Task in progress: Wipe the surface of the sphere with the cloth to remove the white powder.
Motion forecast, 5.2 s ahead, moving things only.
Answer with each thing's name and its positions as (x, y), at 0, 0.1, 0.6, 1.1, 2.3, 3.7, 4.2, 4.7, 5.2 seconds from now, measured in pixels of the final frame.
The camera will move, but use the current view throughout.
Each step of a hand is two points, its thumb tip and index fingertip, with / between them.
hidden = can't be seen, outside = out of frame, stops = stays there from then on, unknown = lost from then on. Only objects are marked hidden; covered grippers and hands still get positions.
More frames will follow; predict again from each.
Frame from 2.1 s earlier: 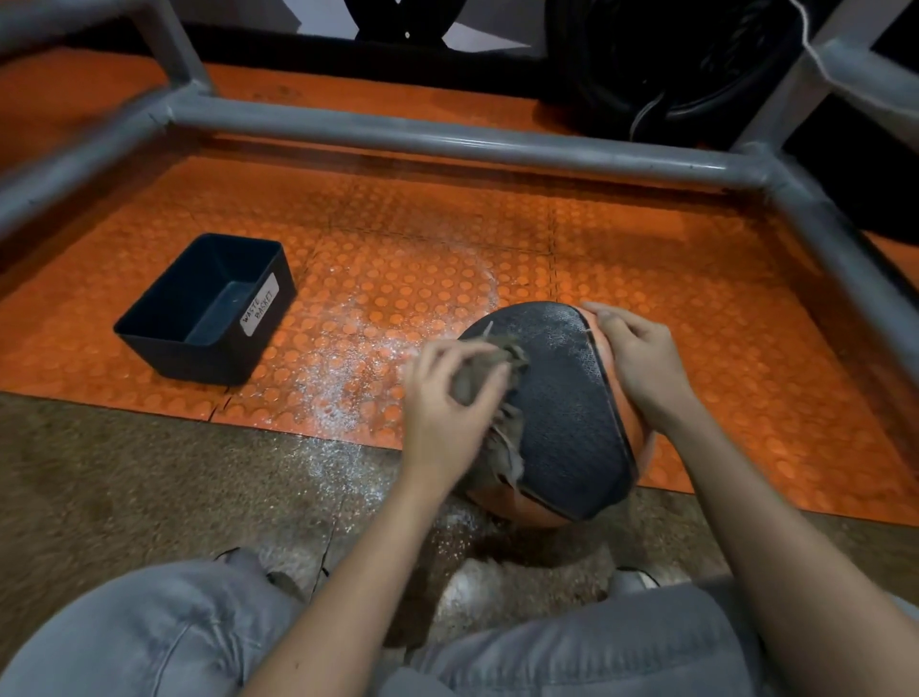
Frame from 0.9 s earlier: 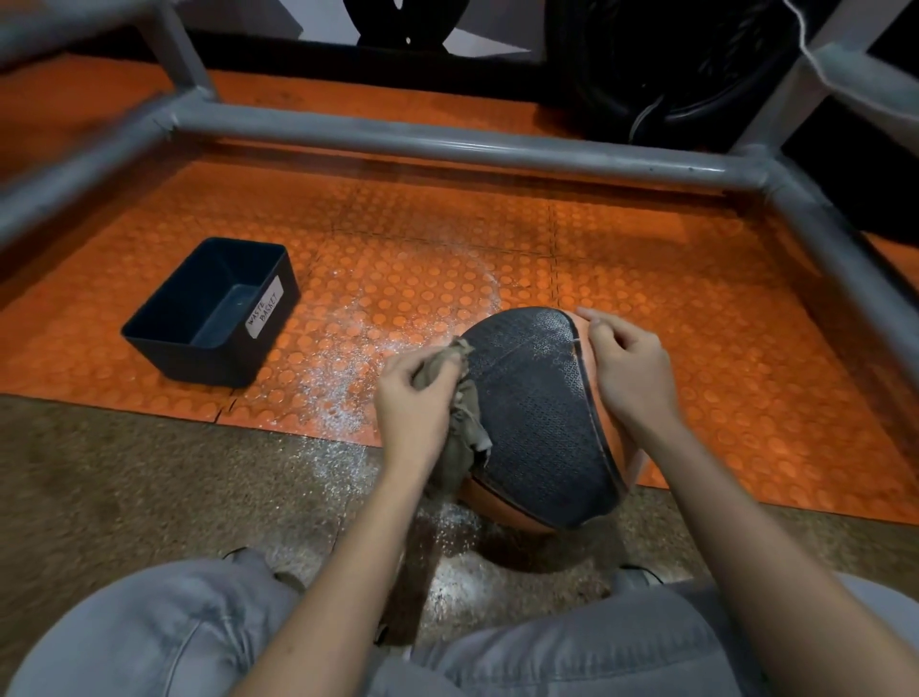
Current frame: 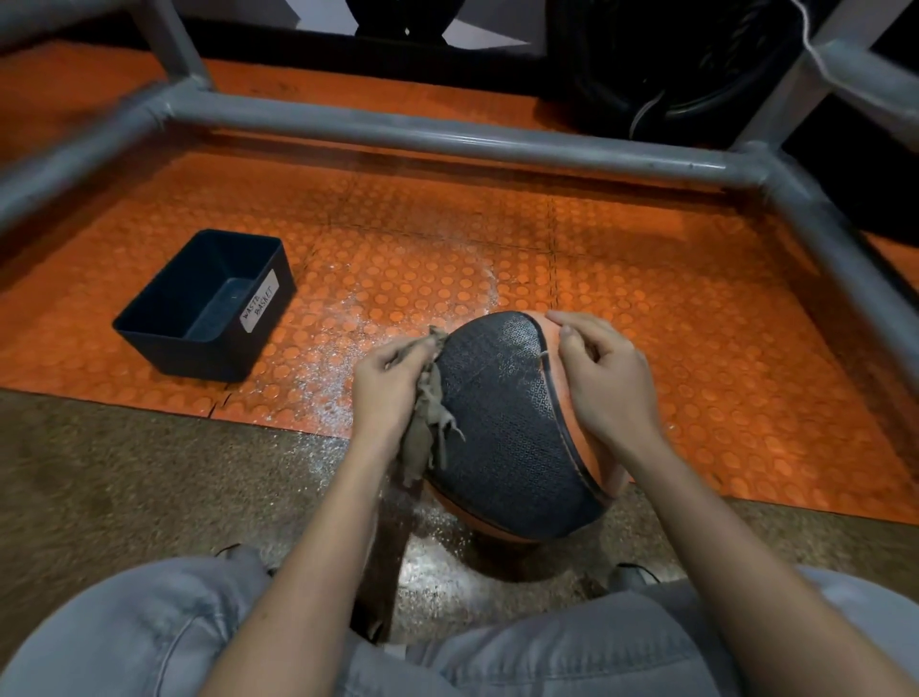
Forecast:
black and orange medicine ball: (523, 427) (526, 426) (524, 426) (517, 424) (516, 420) (509, 425) (509, 426) (500, 419) (500, 419)
frayed olive-gray cloth: (427, 404) (436, 401) (430, 392) (447, 385) (453, 383) (439, 399) (441, 404) (426, 384) (417, 384)
left hand: (440, 334)/(440, 330) (443, 335)/(443, 327) (438, 340)/(441, 333) (472, 317)/(467, 318) (488, 317)/(489, 313) (485, 358)/(490, 346) (487, 368)/(492, 356) (469, 334)/(467, 325) (451, 320)/(454, 313)
right hand: (568, 325)/(543, 312) (572, 326)/(547, 313) (571, 324)/(548, 310) (559, 326)/(540, 308) (548, 320)/(531, 303) (483, 421)/(490, 315) (484, 424)/(494, 315) (483, 423)/(491, 308) (481, 424)/(487, 311)

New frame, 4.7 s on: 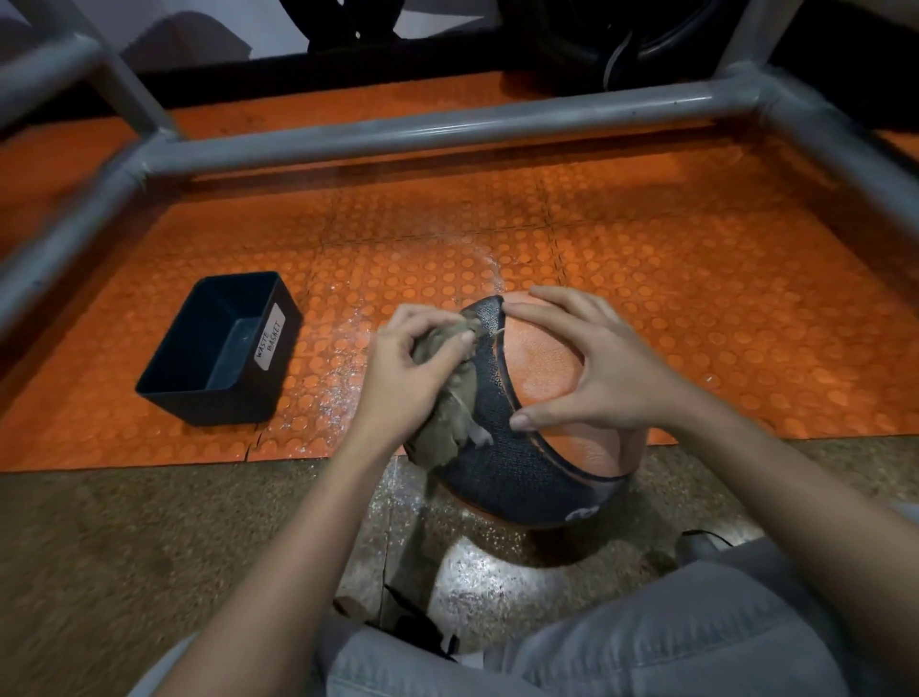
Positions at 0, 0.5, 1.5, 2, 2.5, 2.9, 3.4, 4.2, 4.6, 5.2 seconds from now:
frayed olive-gray cloth: (448, 389) (439, 391) (487, 403) (473, 379) (491, 397) (505, 420) (489, 415) (444, 378) (479, 400) (471, 404)
left hand: (481, 330)/(477, 322) (460, 320)/(462, 312) (513, 342)/(499, 325) (499, 376)/(479, 294) (505, 364)/(517, 336) (520, 379)/(525, 360) (517, 371)/(520, 357) (454, 319)/(459, 303) (501, 357)/(513, 333) (491, 349)/(500, 337)
right hand: (514, 420)/(499, 298) (512, 421)/(495, 303) (521, 395)/(513, 288) (526, 382)/(517, 284) (529, 386)/(517, 285) (524, 399)/(508, 294) (521, 409)/(506, 291) (512, 420)/(493, 300) (512, 412)/(493, 295) (520, 430)/(493, 307)

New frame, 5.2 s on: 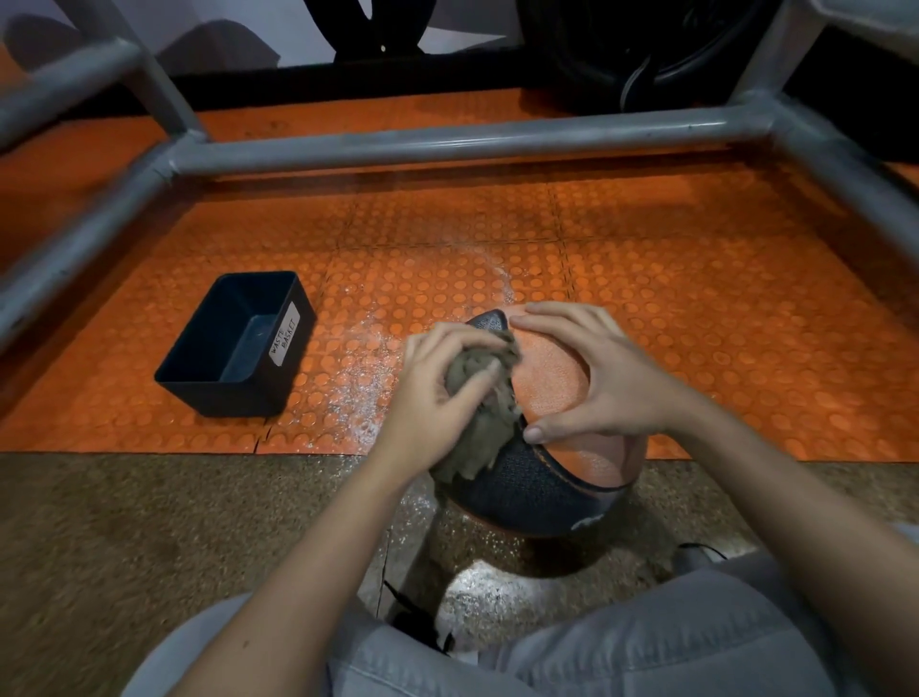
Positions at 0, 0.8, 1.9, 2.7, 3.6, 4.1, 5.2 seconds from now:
frayed olive-gray cloth: (480, 405) (455, 399) (453, 395) (434, 406) (445, 399) (442, 395) (464, 398)
left hand: (502, 354)/(510, 342) (473, 335)/(480, 329) (462, 335)/(463, 323) (441, 350)/(444, 340) (454, 338)/(459, 333) (457, 336)/(464, 327) (479, 338)/(487, 335)
right hand: (526, 432)/(505, 314) (533, 440)/(508, 321) (549, 449)/(507, 320) (553, 344)/(531, 311) (542, 342)/(525, 310) stops

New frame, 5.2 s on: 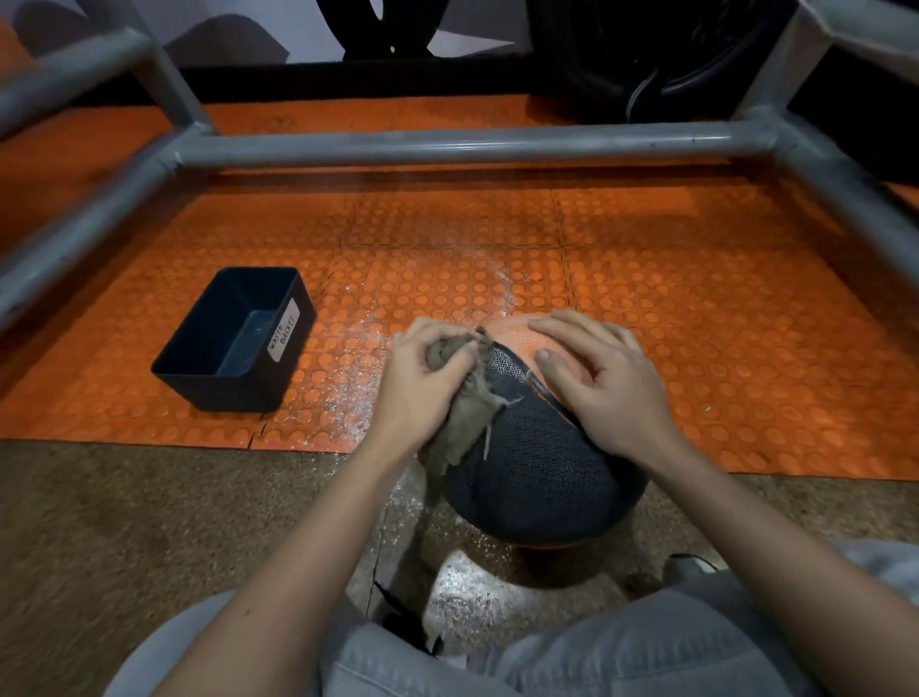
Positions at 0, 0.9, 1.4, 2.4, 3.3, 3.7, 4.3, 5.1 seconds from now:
frayed olive-gray cloth: (462, 401) (443, 395) (432, 400) (440, 394) (516, 436) (470, 398) (483, 415) (476, 398)
left hand: (480, 342)/(488, 339) (458, 333)/(465, 331) (439, 338)/(447, 346) (454, 331)/(460, 331) (551, 410)/(559, 398) (493, 344)/(503, 339) (516, 368)/(525, 364) (508, 347)/(513, 340)

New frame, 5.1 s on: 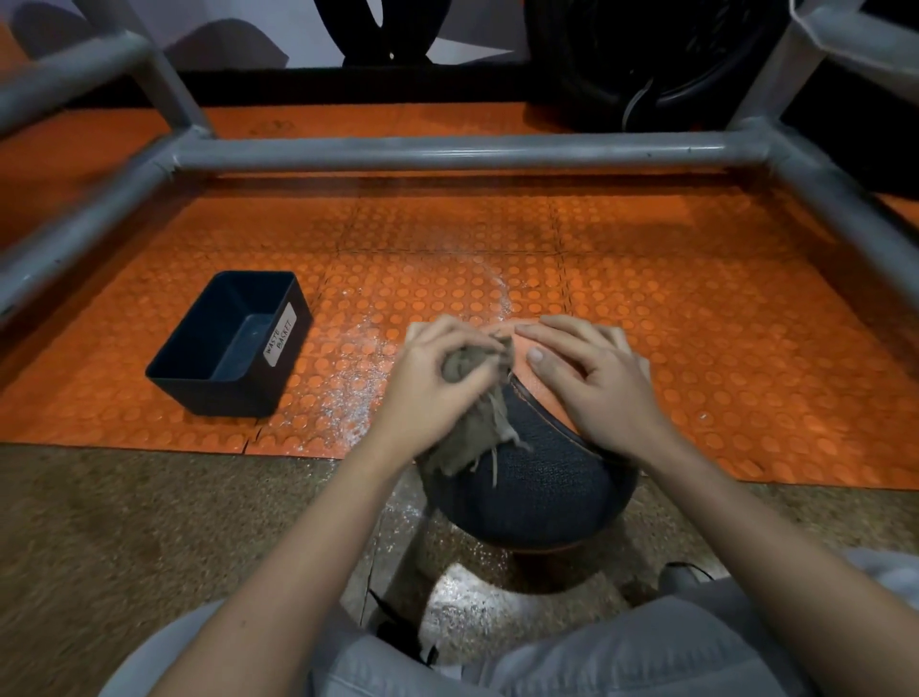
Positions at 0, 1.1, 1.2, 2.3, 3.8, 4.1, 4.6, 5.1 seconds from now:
black and orange medicine ball: (528, 435) (527, 436) (530, 437) (534, 435) (531, 433) (532, 433) (537, 415) (538, 414)
frayed olive-gray cloth: (472, 405) (442, 397) (458, 406) (452, 402) (462, 399) (461, 392) (503, 407) (532, 416)
left hand: (504, 355)/(510, 347) (466, 335)/(474, 332) (487, 347)/(493, 346) (468, 337)/(475, 332) (471, 335)/(474, 329) (473, 332)/(480, 324) (529, 359)/(532, 349) (562, 384)/(567, 372)
right hand: (531, 349)/(508, 324) (527, 351)/(508, 331) (530, 349)/(511, 330) (540, 346)/(523, 326) (536, 338)/(522, 322) (535, 336)/(524, 321) (554, 307)/(538, 303) (564, 301)/(542, 296)

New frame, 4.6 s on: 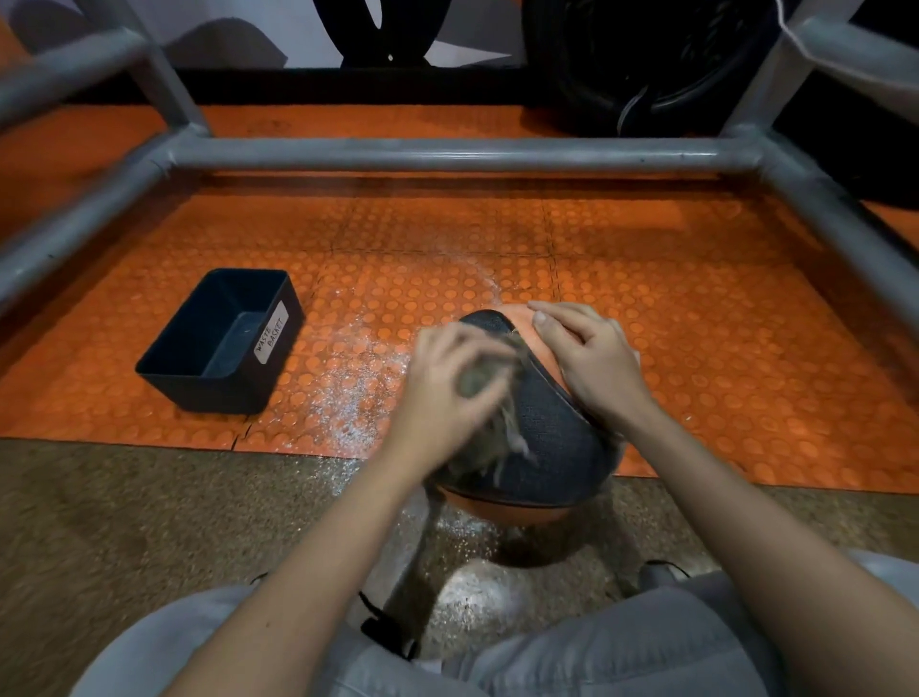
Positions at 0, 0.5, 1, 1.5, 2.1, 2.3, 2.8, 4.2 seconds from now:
black and orange medicine ball: (520, 414) (520, 413) (514, 429) (515, 432) (515, 433) (516, 431) (514, 430) (523, 414)
frayed olive-gray cloth: (485, 405) (513, 415) (487, 408) (459, 399) (448, 400) (495, 412) (486, 396) (428, 402)
left hand: (511, 358)/(514, 349) (543, 383)/(548, 371) (501, 355)/(506, 351) (472, 333)/(479, 329) (457, 332)/(460, 324) (513, 353)/(516, 344) (502, 335)/(507, 334) (426, 339)/(434, 340)
right hand: (538, 308)/(522, 303) (547, 302)/(526, 297) (521, 331)/(511, 314) (528, 340)/(515, 321) (528, 340)/(514, 326) (527, 336)/(514, 322) (527, 335)/(514, 321) (556, 309)/(539, 303)

